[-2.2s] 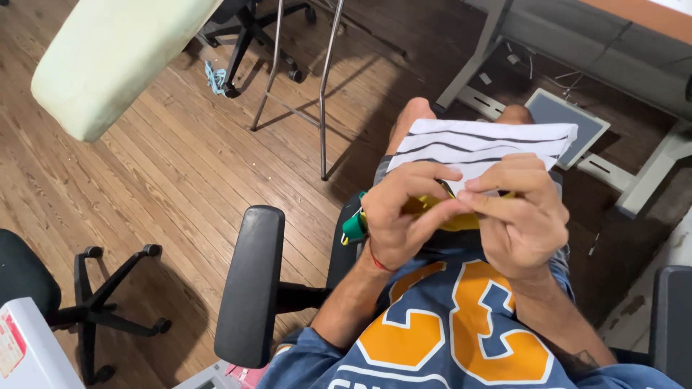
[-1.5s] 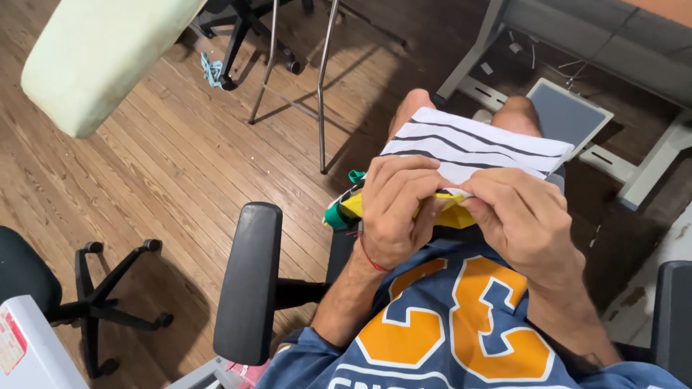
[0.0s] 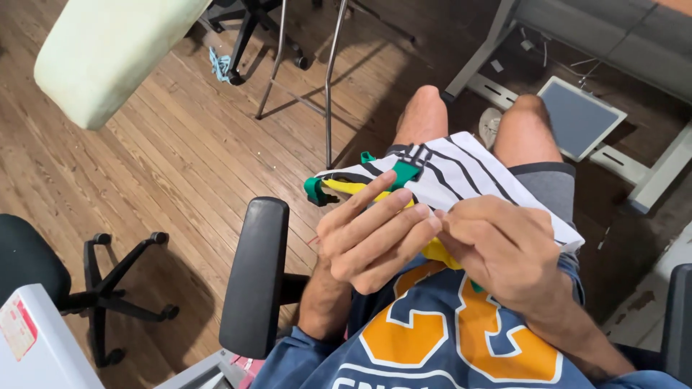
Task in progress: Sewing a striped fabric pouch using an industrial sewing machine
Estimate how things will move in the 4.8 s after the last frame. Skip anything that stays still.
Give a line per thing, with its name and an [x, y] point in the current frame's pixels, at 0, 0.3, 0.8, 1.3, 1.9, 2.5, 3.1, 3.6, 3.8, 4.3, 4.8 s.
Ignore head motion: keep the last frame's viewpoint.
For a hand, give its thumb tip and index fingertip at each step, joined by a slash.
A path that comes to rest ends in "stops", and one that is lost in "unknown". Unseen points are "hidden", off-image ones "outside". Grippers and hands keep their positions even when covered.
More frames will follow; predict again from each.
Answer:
striped fabric pouch with yellow lining: [449, 194] [456, 192] [422, 186] [466, 94] [529, 150] [549, 169] [549, 169] [534, 162] [531, 163] [528, 160] [536, 162]
left hand: [434, 221]/[432, 221] [422, 232]/[434, 220] [377, 158]/[366, 127] outside [590, 130]/[585, 94] [630, 161]/[628, 133] [664, 187]/[655, 170] [651, 186]/[656, 171] [659, 192]/[657, 176] [668, 204]/[644, 189] [661, 185]/[656, 169]
right hand: [437, 223]/[451, 233] [429, 237]/[445, 241] [430, 197]/[393, 159] outside [647, 103]/[659, 132] [677, 164]/[654, 133] outside [691, 193]/outside outside/[691, 172] [684, 223]/[686, 207] [675, 194]/[685, 171]

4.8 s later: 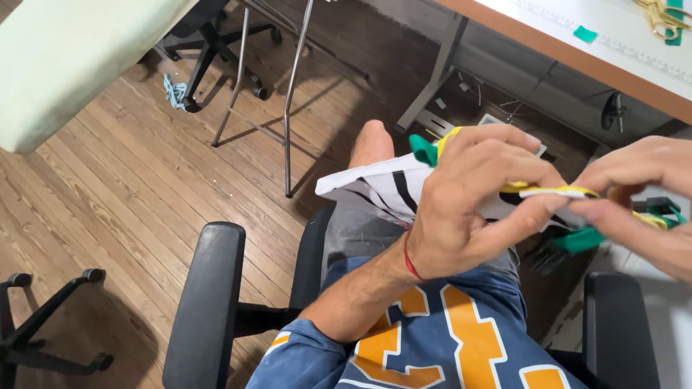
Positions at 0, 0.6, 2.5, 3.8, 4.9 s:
striped fabric pouch with yellow lining: [470, 184] [479, 160] [447, 116] [419, 164] [417, 161]
left hand: [559, 200]/[555, 187] [510, 87]/[515, 79] [351, 150]/[369, 127] [393, 173]/[400, 158] [382, 167]/[367, 144]
right hand: [577, 210]/[581, 191] [542, 130]/[540, 59] [560, 199]/[530, 191] [446, 166]/[461, 157] [457, 158]/[466, 147]

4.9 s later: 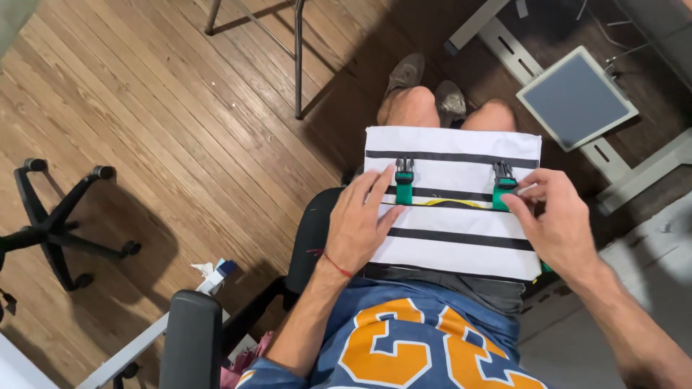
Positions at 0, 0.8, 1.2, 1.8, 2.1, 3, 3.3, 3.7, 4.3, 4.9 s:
striped fabric pouch with yellow lining: [452, 202] [452, 206] [452, 207] [497, 174] [499, 110] [566, 111] [449, 183] [459, 178] [449, 163] [449, 162]
left hand: [403, 208]/[391, 172] [403, 211]/[391, 192] [381, 270]/[368, 222] [388, 221]/[382, 194] [372, 137]/[370, 134] [368, 175]/[368, 156] [369, 239]/[365, 246] [379, 184]/[381, 164] [380, 183]/[373, 169] [398, 169]/[408, 160]
right hand: [508, 200]/[527, 186] [489, 232]/[512, 192] [524, 267]/[522, 230] [594, 162]/[599, 161] [576, 193]/[603, 116] outside [543, 258]/[519, 248] [430, 215]/[398, 195] [387, 182]/[418, 187] [524, 149]/[513, 152]

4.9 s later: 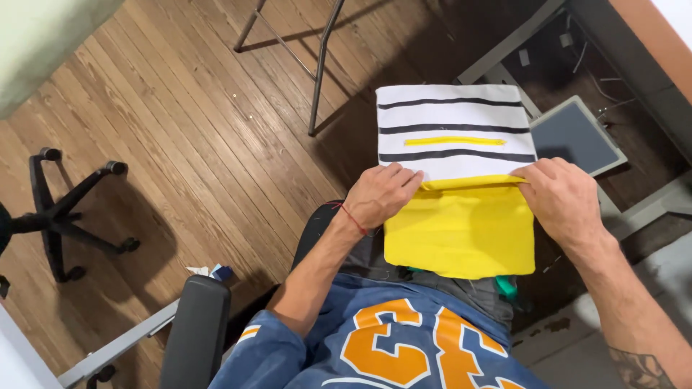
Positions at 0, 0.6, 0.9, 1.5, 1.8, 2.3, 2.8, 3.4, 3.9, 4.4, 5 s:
striped fabric pouch with yellow lining: [457, 178] [458, 183] [469, 169] [624, 379] [578, 320] [604, 313] [615, 327] [639, 159] [479, 187] [495, 213] [508, 217]
left hand: [410, 180]/[420, 172] [448, 188]/[442, 200] [520, 324]/[536, 284] [583, 296]/[601, 253] [678, 298]/outside [616, 295]/[678, 323] outside/[604, 378] [567, 250]/[567, 250] [479, 275]/[479, 275] [514, 327]/[518, 309] [530, 331]/[530, 308]
right hand: [526, 173]/[516, 175] [502, 152]/[498, 150] [500, 177]/[498, 142] outside/[672, 377] [683, 338]/outside [659, 332]/[670, 306] outside/[614, 375] [619, 289]/[601, 273] [503, 297]/[500, 285] [518, 341]/[525, 307] [520, 328]/[519, 312]

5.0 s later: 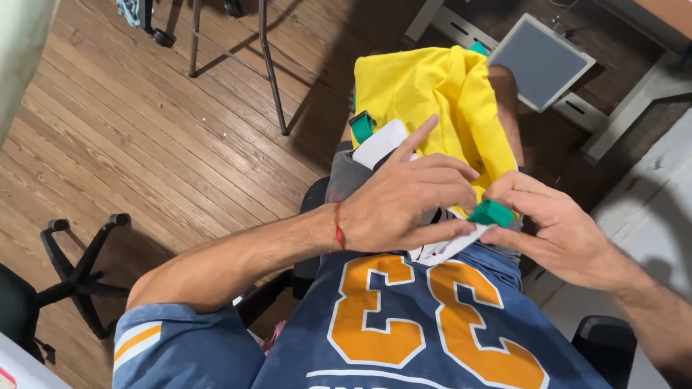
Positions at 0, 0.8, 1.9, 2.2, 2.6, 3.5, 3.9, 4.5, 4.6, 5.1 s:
striped fabric pouch with yellow lining: [438, 135] [427, 160] [457, 150] [446, 142] [468, 131] [549, 193] [537, 170] [526, 167] [526, 158] [521, 83]
left hand: [473, 229]/[473, 210] [454, 287]/[443, 285] [466, 242]/[463, 236] [466, 225]/[451, 215] [503, 150]/[512, 146] [611, 160]/[565, 100] [535, 74]/outside [560, 88]/[533, 78] [579, 84]/[538, 78] [575, 26]/outside
right hand: [482, 237]/[480, 224] [484, 282]/[476, 269] [485, 271]/[499, 262] [500, 258]/[542, 258] [541, 176]/[543, 150] [569, 164]/[582, 153] [592, 157]/[622, 160] [625, 149]/[659, 88] [626, 120]/[676, 55] [553, 56]/[569, 44]

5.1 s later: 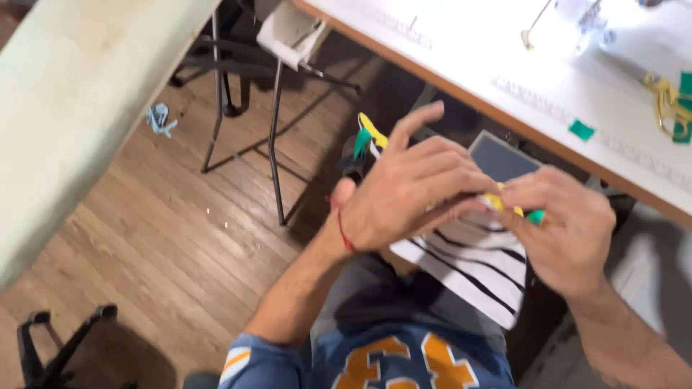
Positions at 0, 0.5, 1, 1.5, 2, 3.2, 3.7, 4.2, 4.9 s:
striped fabric pouch with yellow lining: [465, 232] [437, 105] [439, 77] [450, 86] [461, 86] [465, 89] [489, 94] [483, 100] [456, 95]
left hand: [488, 206]/[493, 189] [450, 106]/[452, 106] [480, 84]/[482, 71] [494, 83]/[493, 69] [491, 66]/[483, 64] [485, 87]/[483, 82] [497, 91]/[498, 90] [508, 100]/[508, 95] [479, 103]/[485, 98]
right hand: [485, 211]/[494, 205] [451, 131]/[470, 120] [501, 82]/[508, 94] [510, 108]/[497, 115] [498, 86]/[500, 83] [599, 103]/[608, 96] outside [663, 148]/[669, 144] [485, 137]/[495, 112]

